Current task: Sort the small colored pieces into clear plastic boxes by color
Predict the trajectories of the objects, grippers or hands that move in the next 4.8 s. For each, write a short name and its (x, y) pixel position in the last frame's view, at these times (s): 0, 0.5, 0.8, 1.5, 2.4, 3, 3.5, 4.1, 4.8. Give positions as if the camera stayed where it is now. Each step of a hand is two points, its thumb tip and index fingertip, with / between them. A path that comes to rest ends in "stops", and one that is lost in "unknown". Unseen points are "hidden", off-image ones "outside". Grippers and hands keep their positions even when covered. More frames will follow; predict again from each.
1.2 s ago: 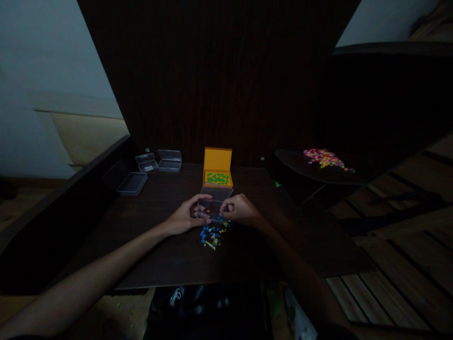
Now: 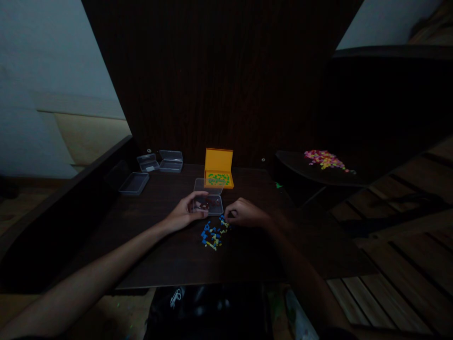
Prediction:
right hand: (228, 221)/(226, 223) (227, 222)/(225, 223) (228, 224)/(225, 224) (224, 210)/(222, 211) (226, 211)/(220, 211) (225, 210)/(219, 209) (233, 207)/(229, 208) (233, 223)/(229, 222) (230, 222)/(229, 223)

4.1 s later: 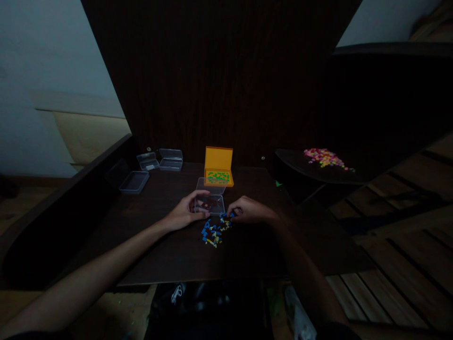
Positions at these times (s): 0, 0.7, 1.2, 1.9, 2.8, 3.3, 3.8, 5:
left hand: (209, 216)/(209, 195) (209, 215)/(208, 195) (210, 217)/(209, 196) (214, 224)/(215, 201) (209, 217)/(209, 195) (210, 217)/(209, 196) (211, 218)/(211, 197) (212, 222)/(213, 199)
right hand: (233, 221)/(229, 220) (230, 219)/(229, 221) (226, 214)/(226, 214) (219, 214)/(215, 214) (232, 242)/(228, 240) (233, 243)/(229, 242) (222, 215)/(222, 214) (222, 203)/(220, 204)

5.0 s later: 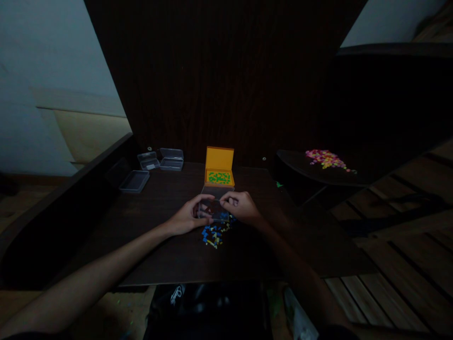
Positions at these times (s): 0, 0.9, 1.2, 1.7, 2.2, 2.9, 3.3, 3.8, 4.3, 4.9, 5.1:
clear plastic box with hinged lid: (214, 204) (210, 198) stops
left hand: (213, 223)/(214, 199) (210, 217)/(209, 195) stops
right hand: (222, 204)/(220, 205) (226, 234)/(223, 230) (227, 230)/(221, 228) (227, 231)/(222, 229) (226, 233)/(222, 230) (223, 226)/(220, 227) (222, 224)/(219, 226) (225, 231)/(221, 225) stops

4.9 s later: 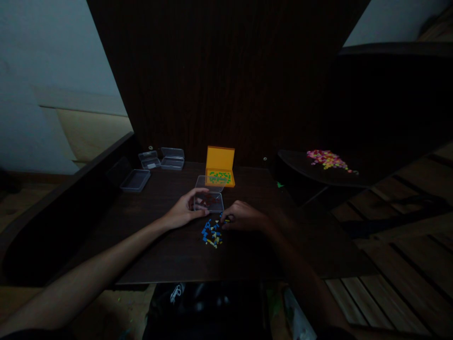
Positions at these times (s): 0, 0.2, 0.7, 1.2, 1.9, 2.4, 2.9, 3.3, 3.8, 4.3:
clear plastic box with hinged lid: (210, 195) (210, 195) (209, 196) (209, 196) (209, 196) (209, 196) (215, 204) (215, 204) (211, 198) (211, 197)
left hand: (209, 213)/(208, 192) (209, 213)/(208, 192) (208, 213)/(208, 192) (208, 213)/(208, 192) (209, 213)/(208, 192) (209, 213)/(208, 193) (213, 221)/(214, 199) (213, 222)/(214, 199) (211, 216)/(211, 194) (211, 216)/(210, 194)
right hand: (224, 229)/(221, 225) (224, 228)/(221, 225) (225, 228)/(221, 224) (226, 228)/(220, 224) (224, 230)/(221, 225) (224, 229)/(221, 223) (226, 216)/(223, 212) (226, 215)/(222, 214) (231, 217)/(222, 214) (229, 218)/(219, 210)

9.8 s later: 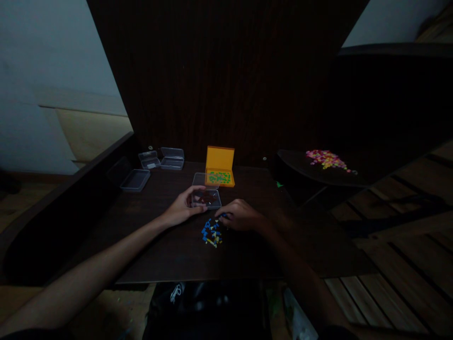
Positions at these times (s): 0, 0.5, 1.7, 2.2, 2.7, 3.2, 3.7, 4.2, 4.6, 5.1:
clear plastic box with hinged lid: (207, 193) (207, 193) (213, 199) (214, 201) (214, 199) (213, 199) stops
left hand: (207, 209)/(205, 190) (207, 210)/(206, 190) (211, 219)/(212, 196) (212, 220)/(213, 197) (212, 219)/(213, 196) (212, 218)/(212, 195) stops
right hand: (223, 220)/(216, 219) (222, 220)/(215, 220) (223, 203)/(222, 203) (222, 206)/(220, 206) (222, 204)/(219, 204) (225, 205)/(220, 204) stops

